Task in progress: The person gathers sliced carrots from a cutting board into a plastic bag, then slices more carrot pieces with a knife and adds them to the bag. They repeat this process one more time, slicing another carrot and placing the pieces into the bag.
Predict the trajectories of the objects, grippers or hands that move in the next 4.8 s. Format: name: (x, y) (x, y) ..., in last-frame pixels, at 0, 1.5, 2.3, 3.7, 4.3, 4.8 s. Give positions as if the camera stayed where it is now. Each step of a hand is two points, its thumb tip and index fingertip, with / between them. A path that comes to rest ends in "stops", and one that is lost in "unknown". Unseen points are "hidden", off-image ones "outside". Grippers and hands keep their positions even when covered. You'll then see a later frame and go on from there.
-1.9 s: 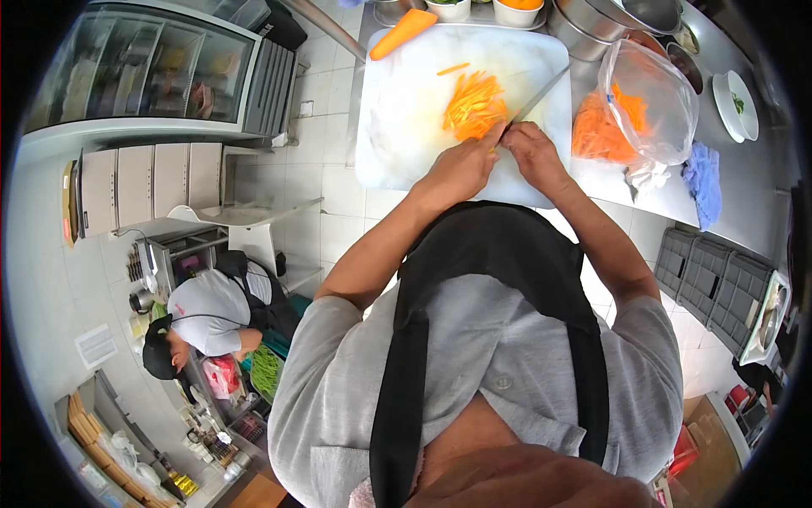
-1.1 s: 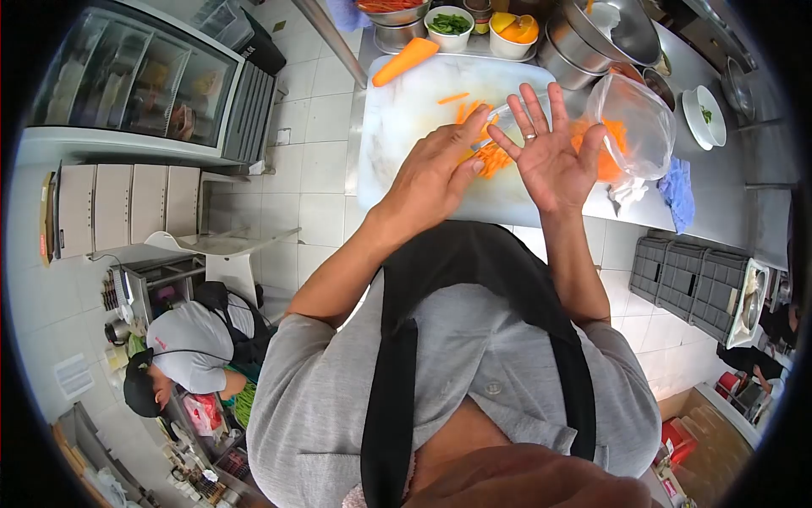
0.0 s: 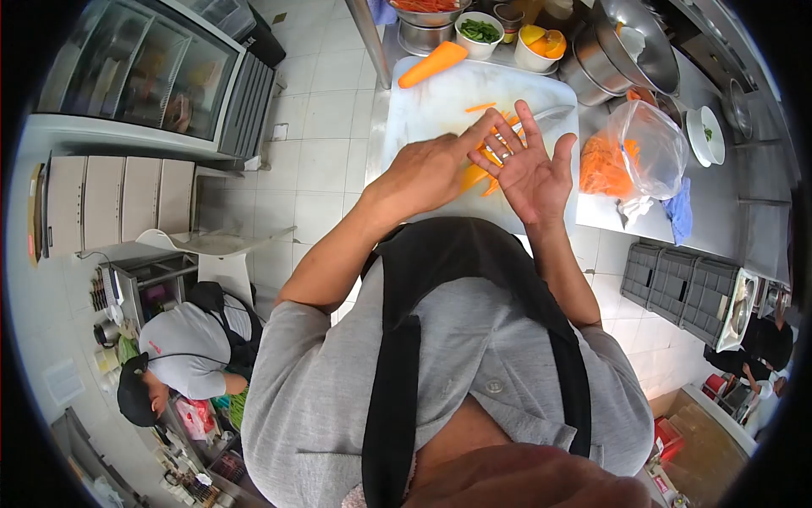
yellow-handled kitchen knife: (514, 135) (514, 135) (514, 135) (460, 168) (442, 149) (400, 129)
left hand: (456, 170)/(486, 118) (392, 74)/(429, 48) unknown
right hand: (576, 135)/(515, 103) (542, 129)/(495, 114) unknown

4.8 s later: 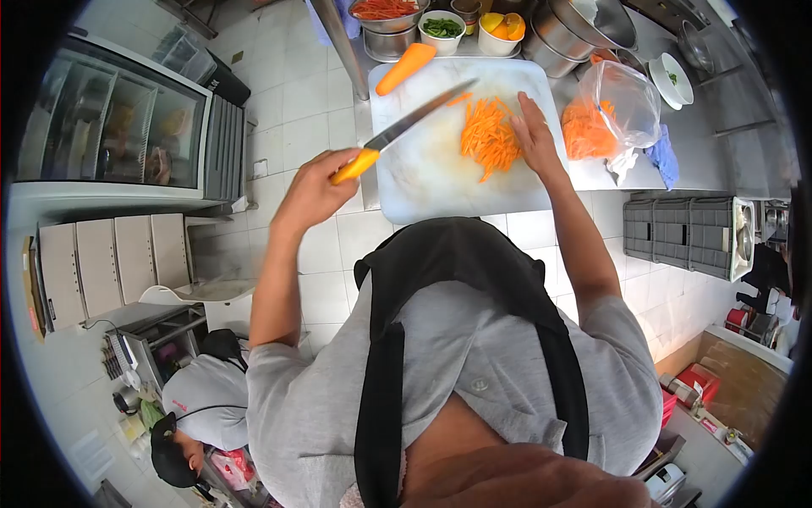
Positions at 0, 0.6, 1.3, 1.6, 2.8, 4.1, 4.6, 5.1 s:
yellow-handled kitchen knife: (391, 132) (423, 94) (421, 102) stops
pile of julienned carrot strips: (488, 133) (488, 133) (515, 145) (494, 140) (638, 113) (508, 154) (511, 160) (498, 226)
left hand: (351, 179)/(358, 152) (402, 136)/(400, 110) (505, 151)/(503, 133) (481, 116)/(476, 111) (640, 89)/(624, 82) (506, 154)/(499, 136) (519, 167)/(515, 153) (512, 235)/(515, 224)
right hand: (509, 120)/(519, 96) (509, 153)/(524, 142) (583, 189)/(573, 181) (651, 175)/(641, 163) (669, 125)/(661, 112) (497, 202)/(476, 206) (497, 196)/(471, 211) (487, 210)/(466, 211)

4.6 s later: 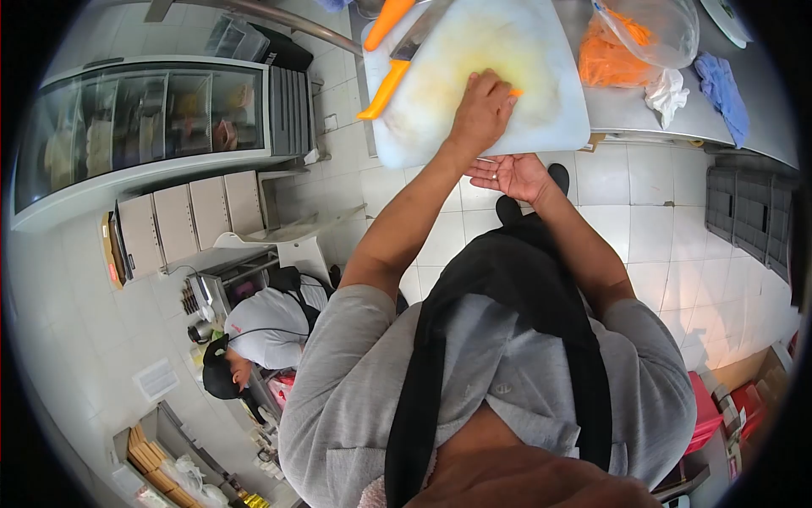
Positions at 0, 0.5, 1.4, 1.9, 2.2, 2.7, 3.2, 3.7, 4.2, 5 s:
yellow-handled kitchen knife: (406, 50) (406, 50) (406, 50) (406, 50) (406, 50) (406, 50) (415, 87) (370, 175) (408, 103) (409, 91)
large peeled carrot: (390, 19) (390, 19) (390, 19) (390, 19) (390, 19) (390, 19) (382, 21) (396, 18) (515, 76) (484, 62)
pile of julienned carrot strips: (505, 94) (510, 169) (493, 174) (503, 198) (629, 70) (616, 42) stops
left hand: (515, 102)/(509, 85) (510, 179)/(511, 166) (498, 76)/(496, 74) (480, 184)/(479, 176) (431, 188)/(431, 188) (430, 149)/(432, 147) (411, 127)/(400, 107) (355, 225)/(349, 201) (393, 140)/(391, 120) (403, 120)/(402, 113)
right hand: (503, 136)/(472, 153) (499, 153)/(474, 154) (496, 155)/(473, 156) (502, 173)/(481, 180) (664, 56)/(616, 26) outside (397, 18)/(385, 15) (368, 25)/(362, 8) (521, 68)/(539, 47) (475, 77)/(485, 48)

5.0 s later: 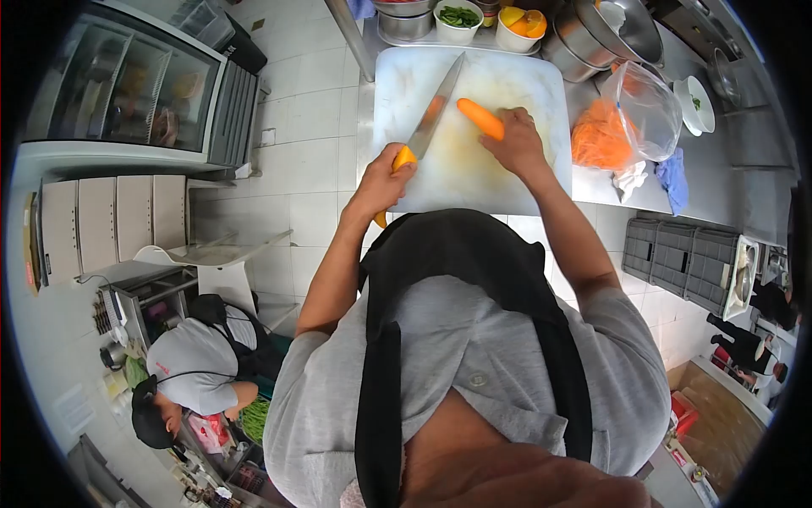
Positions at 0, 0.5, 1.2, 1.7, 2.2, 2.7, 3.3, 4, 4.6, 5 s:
yellow-handled kitchen knife: (421, 135) (440, 153) (445, 173) (469, 153) (456, 168) (481, 147) (488, 144) (491, 142) (496, 142) (485, 150)
large peeled carrot: (488, 122) (508, 137) (506, 143) (511, 136) (514, 138) (517, 137) (518, 137) (521, 137) stops
left hand: (417, 165)/(409, 155) (424, 183)/(420, 165) (418, 212)/(432, 177) (454, 186)/(464, 154) (435, 202)/(442, 170) (465, 172)/(474, 142) (472, 171)/(477, 141) (477, 170)/(481, 140) (482, 170)/(486, 139) (471, 177)/(475, 143)
right hand: (488, 137)/(500, 112) (502, 150)/(502, 133) (502, 150)/(502, 134) (507, 147)/(507, 129) stops

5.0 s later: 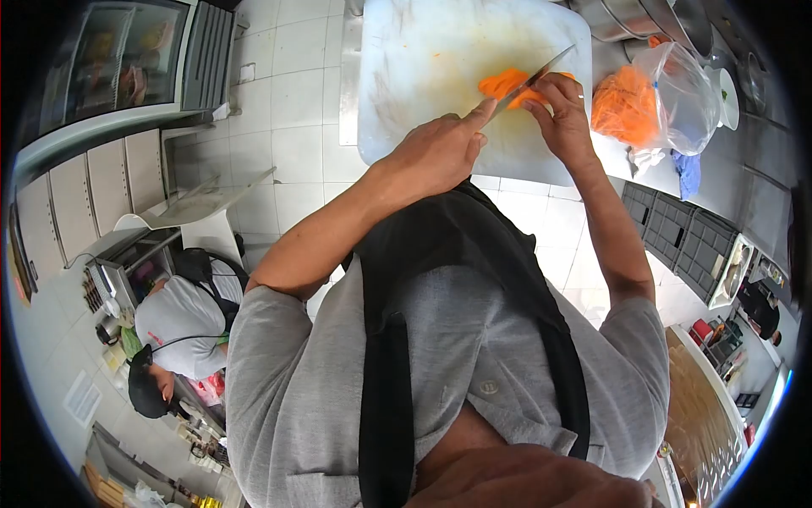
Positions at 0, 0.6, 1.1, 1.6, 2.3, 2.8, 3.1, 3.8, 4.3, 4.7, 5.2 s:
yellow-handled kitchen knife: (497, 109) (499, 107) (515, 93) (507, 92) (428, 70) (468, 107) (496, 115) (505, 116) (498, 125) (500, 123) (510, 127)
large peeled carrot: (540, 93) (544, 92) (567, 73) (574, 70) (587, 65) stops
bunch of thin carrot slices: (501, 84) (501, 84) (501, 84) (501, 84) (505, 127) (522, 129) (522, 126) stops
left hand: (479, 140)/(487, 99) (483, 142)/(489, 104) (502, 124)/(503, 87) (494, 125)/(505, 87) (423, 99)/(417, 65) (438, 125)/(455, 88) (468, 135)/(486, 110) (480, 135)/(498, 109) (466, 147)/(479, 117) (471, 148)/(485, 117) (476, 156)/(493, 122)
right hand: (528, 103)/(532, 85) (527, 105)/(534, 82) (561, 82)/(566, 63) (571, 68)/(567, 45) (488, 128)/(499, 112) (525, 137)/(544, 124) (519, 133)/(529, 121) stops

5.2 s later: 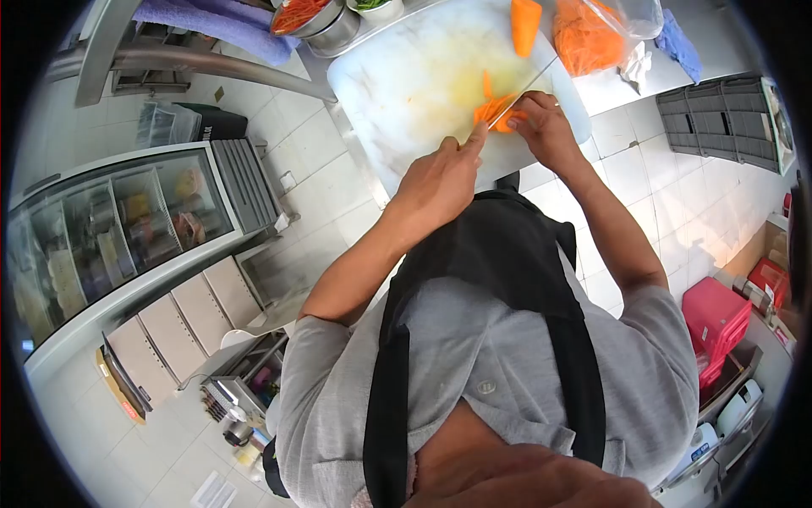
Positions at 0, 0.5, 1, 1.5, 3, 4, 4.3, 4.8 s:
yellow-handled kitchen knife: (490, 124) (498, 116) (500, 118) (502, 114) (508, 121) (520, 114) (521, 112) (504, 110)
left hand: (476, 166)/(476, 128) (486, 146)/(487, 109) (492, 149)/(492, 115) (494, 143)/(493, 109) (503, 146)/(504, 107) (514, 142)/(511, 107) (510, 148)/(507, 111) (477, 154)/(466, 125)
right hand: (515, 123)/(513, 107) (517, 126)/(516, 109) (516, 125)/(517, 109) (520, 122)/(520, 111) (529, 117)/(528, 107) (538, 116)/(532, 112) (540, 115)/(536, 109) (538, 128)/(542, 85)

